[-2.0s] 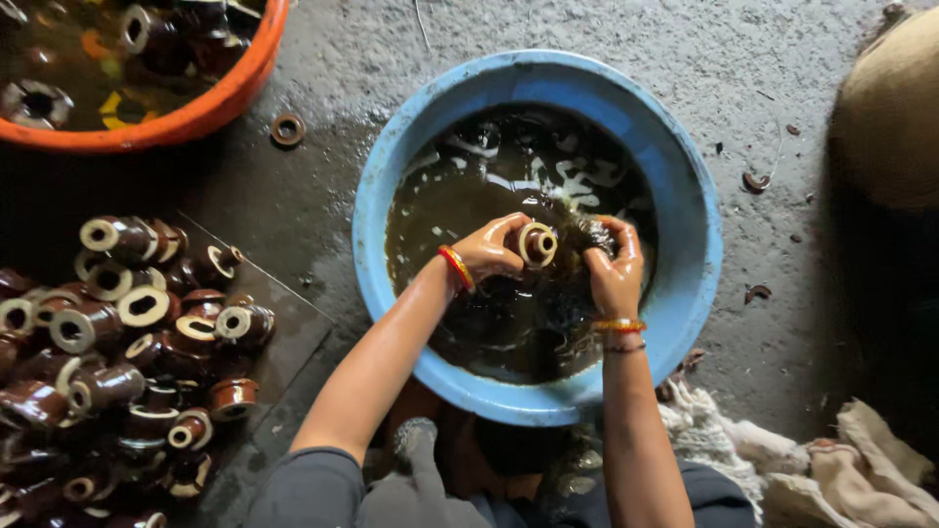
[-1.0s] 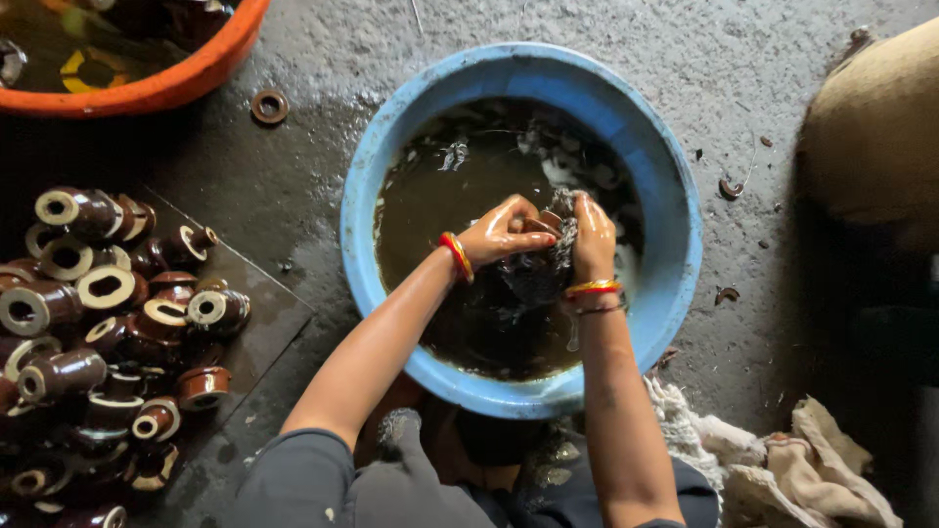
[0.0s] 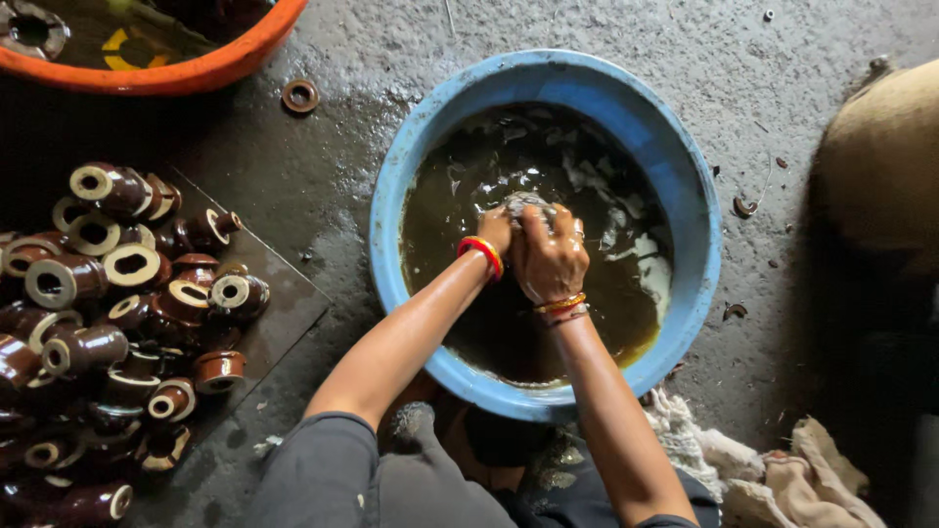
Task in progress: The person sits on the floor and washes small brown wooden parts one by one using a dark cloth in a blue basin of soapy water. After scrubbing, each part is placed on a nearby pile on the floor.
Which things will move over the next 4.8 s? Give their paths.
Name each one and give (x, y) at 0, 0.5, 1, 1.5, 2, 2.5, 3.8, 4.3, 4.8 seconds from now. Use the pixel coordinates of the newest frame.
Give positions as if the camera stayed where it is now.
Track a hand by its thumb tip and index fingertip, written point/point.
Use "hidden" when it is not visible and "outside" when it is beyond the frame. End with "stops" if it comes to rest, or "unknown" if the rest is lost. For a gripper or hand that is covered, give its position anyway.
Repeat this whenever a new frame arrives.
dark scrubbing cloth: (528, 213) (533, 266) (538, 270) (545, 280) (529, 202) (530, 274) hidden hidden (599, 251)
reddish-brown stepped part: (516, 232) (547, 226) (549, 230) (535, 210) (536, 221) (538, 230) outside outside outside
left hand: (522, 195)/(528, 211) (542, 192)/(546, 198) (549, 199)/(551, 206) (524, 189)/(529, 182) (523, 192)/(534, 201) (527, 206)/(541, 212) outside outside (109, 208)/(113, 190)
right hand: (523, 225)/(530, 207) (583, 207)/(558, 209) (576, 220)/(558, 218) (554, 241)/(577, 224) (535, 235)/(536, 216) (579, 204)/(557, 221) unknown

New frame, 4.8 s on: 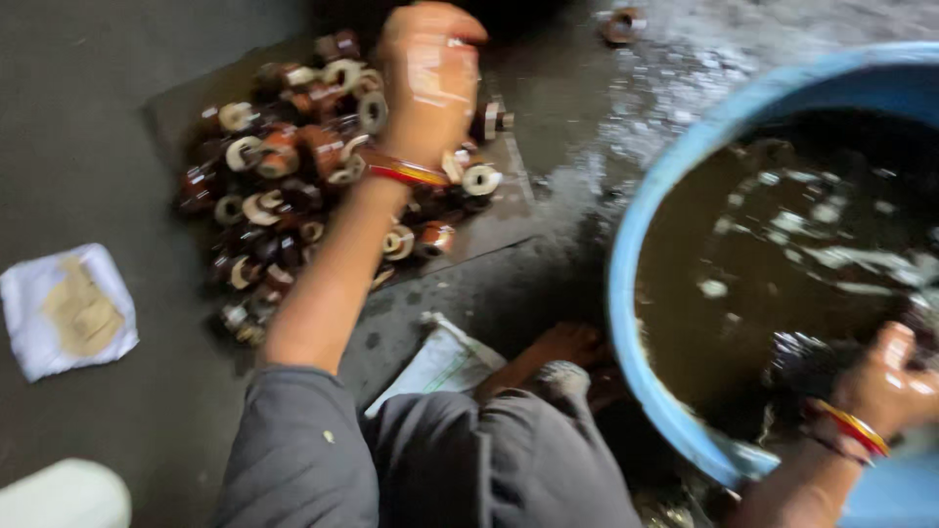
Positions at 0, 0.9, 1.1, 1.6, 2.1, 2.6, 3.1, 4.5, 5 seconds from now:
dark scrubbing cloth: (866, 345) (889, 345) (872, 346) outside (916, 360) (859, 317) (861, 268) (839, 298) (806, 284)
brown part with wide cream end: hidden hidden hidden hidden hidden (756, 288) (817, 275) (811, 270) (811, 258)
left hand: (449, 69)/(460, 53) (732, 345)/(740, 343) (714, 344)/(715, 340) (677, 316)/(675, 313) (667, 345)/(688, 327) (772, 236)/(779, 265) (827, 241)/(845, 258) (839, 244)/(855, 232) (856, 231)/(852, 259)
right hand: (896, 348)/outside (896, 335)/(915, 342) (889, 335)/(904, 340) outside (891, 345)/(936, 359) (859, 310)/(871, 289) (885, 286)/(863, 272) (825, 288)/(836, 276) (787, 294)/(819, 279)

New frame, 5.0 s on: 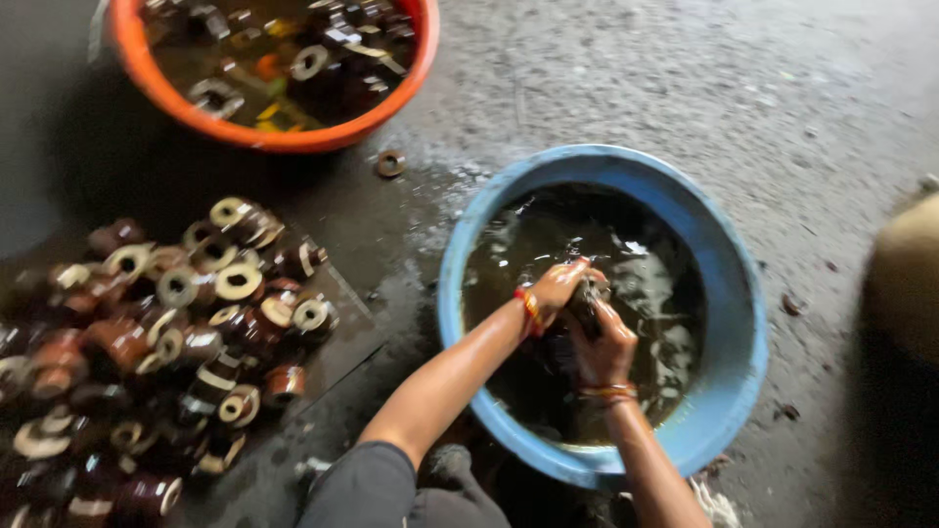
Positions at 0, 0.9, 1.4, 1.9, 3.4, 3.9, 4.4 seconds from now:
dark scrubbing cloth: (584, 308) (626, 284) (638, 295) (650, 306) (649, 311) (584, 304) (576, 312)
brown part with wide cream end: (581, 289) (549, 204) (94, 423) (124, 437) stops
left hand: (594, 263)/(603, 280) (557, 231)/(567, 204) (131, 385)/(81, 404) (161, 317)/(148, 324) (549, 369)/(572, 357) (547, 255)/(553, 265) (564, 269)/(574, 274)
right hand: (577, 320)/(589, 302) (622, 306)/(641, 295) unknown

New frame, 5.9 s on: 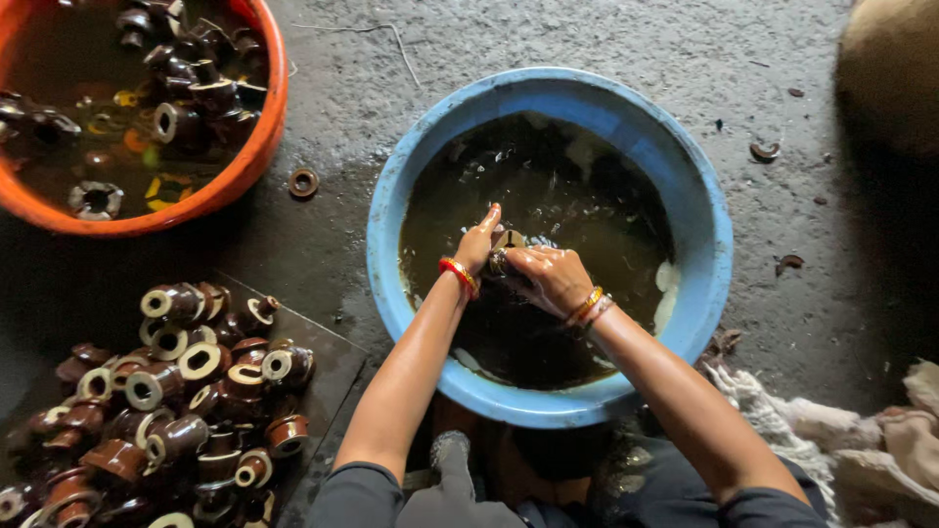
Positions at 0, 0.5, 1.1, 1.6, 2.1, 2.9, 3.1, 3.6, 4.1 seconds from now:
dark scrubbing cloth: (506, 267) (517, 256) (521, 252) (525, 248) (537, 273) (604, 234) (600, 238) (600, 248) (616, 252)
brown part with cream rim: (506, 246) (512, 230) hidden hidden (537, 232) (408, 183) (290, 253) (25, 410) (97, 393)
left hand: (494, 200)/(513, 225) (502, 200)/(524, 216) (513, 260)/(503, 239) (505, 198)/(518, 229) (521, 214)/(531, 213) (468, 192)/(449, 164) (163, 285)/(158, 284) (71, 358)/(50, 382) (455, 174)/(438, 168)
right hand: (507, 277)/(506, 254) (514, 267)/(516, 243) (562, 249)/(555, 216) (538, 248)/(513, 212) (549, 245)/(541, 223) (598, 231)/(594, 222) (597, 231)/(595, 218) (602, 244)/(601, 230) (626, 236)/(647, 219)

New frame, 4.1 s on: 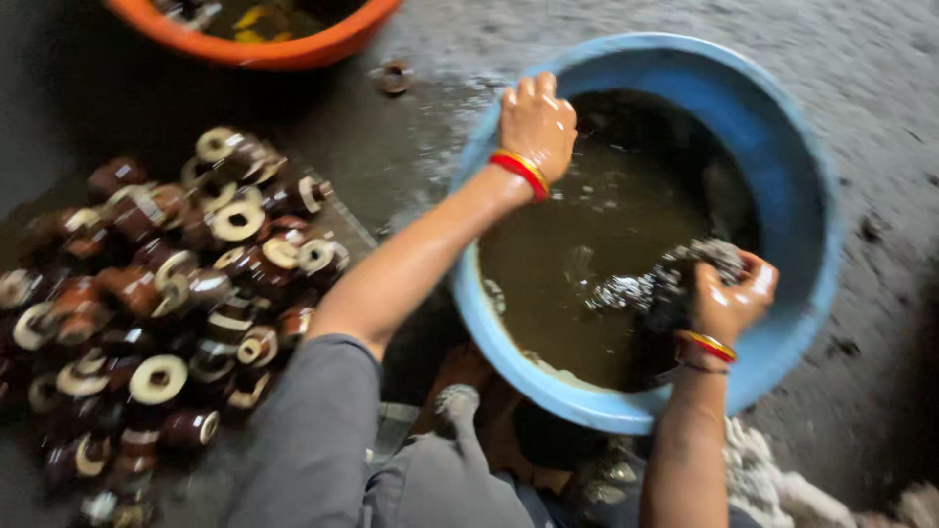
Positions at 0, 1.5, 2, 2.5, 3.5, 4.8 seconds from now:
dark scrubbing cloth: (690, 276) (632, 286) (599, 266) (583, 257) (647, 256) (600, 261)
dark brown hollow part: hidden (579, 252) (585, 220) (594, 222) hidden (599, 231)
left hand: (565, 130)/(548, 117) (600, 274)/(590, 263) (597, 182)/(602, 194) (598, 183)/(612, 209) (591, 214)/(574, 192) (602, 196)/(613, 214)
right hand: (709, 263)/(739, 255) (645, 271)/(669, 252) (620, 232)/(617, 219) (580, 250)/(594, 226) (646, 240)/(651, 228) (621, 197)/(630, 217)

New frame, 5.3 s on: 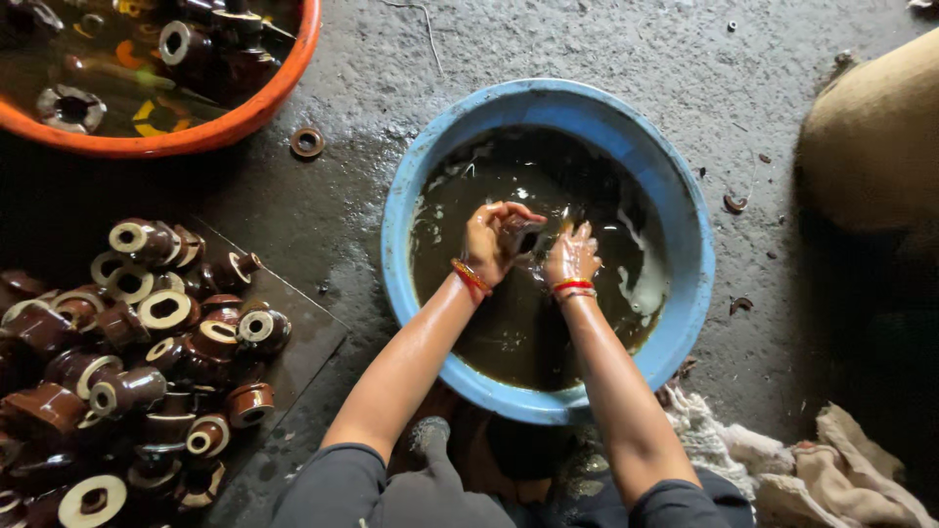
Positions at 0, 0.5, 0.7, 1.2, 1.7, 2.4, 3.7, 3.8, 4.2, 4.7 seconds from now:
dark scrubbing cloth: (546, 261) (526, 272) (516, 277) (537, 251) (535, 270) (519, 282) (511, 228) (514, 234) (524, 254) (535, 275)
dark brown hollow part: (519, 235) (505, 239) (512, 234) (514, 230) (501, 229) (520, 241) (510, 240) (512, 240) (520, 242) (530, 245)
left hand: (495, 203)/(523, 213) (504, 199)/(520, 219) (512, 213)/(521, 225) (502, 200)/(517, 207) (488, 201)/(500, 206) (519, 217)/(533, 224) (518, 217)/(528, 217) (520, 216)/(527, 221) (522, 216)/(528, 215) (518, 213)/(531, 225)
right hand: (546, 229)/(567, 206) (504, 232)/(508, 226) (515, 206)/(523, 208) (554, 191)/(579, 195) (541, 240)/(552, 199) (519, 206)/(535, 218) (512, 227)/(518, 216) (510, 221)/(523, 222) (520, 213)/(533, 226) (551, 209)/(562, 219)

